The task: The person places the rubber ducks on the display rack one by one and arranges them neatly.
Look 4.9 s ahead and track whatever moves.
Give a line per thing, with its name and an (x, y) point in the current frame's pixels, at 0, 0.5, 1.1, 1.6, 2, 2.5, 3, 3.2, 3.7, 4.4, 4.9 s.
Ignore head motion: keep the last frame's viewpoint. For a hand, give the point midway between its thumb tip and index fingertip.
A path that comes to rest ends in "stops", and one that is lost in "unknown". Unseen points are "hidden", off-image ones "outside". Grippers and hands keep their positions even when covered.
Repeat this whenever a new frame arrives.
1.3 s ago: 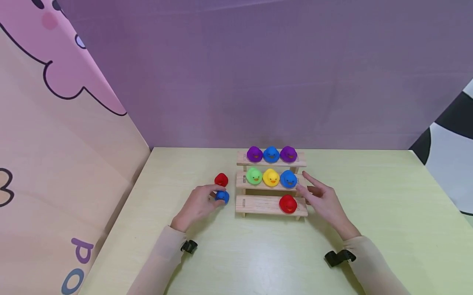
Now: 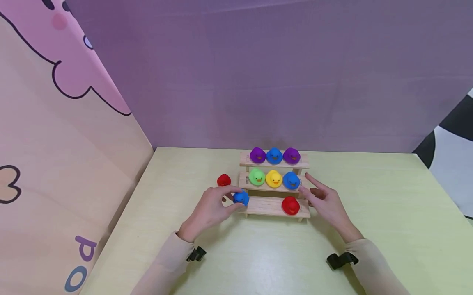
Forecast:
blue rubber duck: (241, 198) (256, 205) (268, 205) (271, 205) stops
left hand: (253, 197) (267, 204) (279, 205) (283, 204) (284, 204) (283, 204) (283, 204) (284, 204) (277, 202) (261, 197) (250, 191)

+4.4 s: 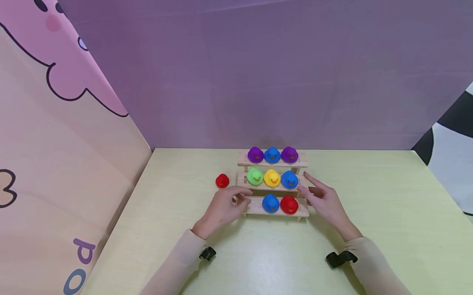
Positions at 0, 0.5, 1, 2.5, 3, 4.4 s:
red rubber duck: (222, 181) (222, 181) (222, 182) (223, 182) (223, 183) (240, 198)
left hand: (259, 197) (249, 190) (240, 179) (236, 180) (235, 180) (252, 197)

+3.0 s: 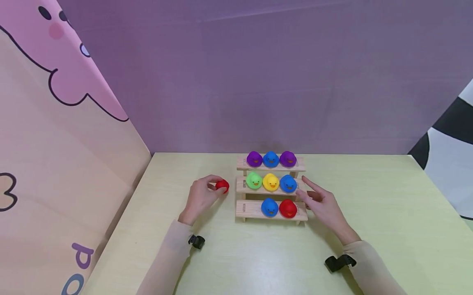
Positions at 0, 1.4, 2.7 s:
red rubber duck: (222, 187) (239, 202) (253, 207)
left hand: (234, 184) (251, 200) (266, 204)

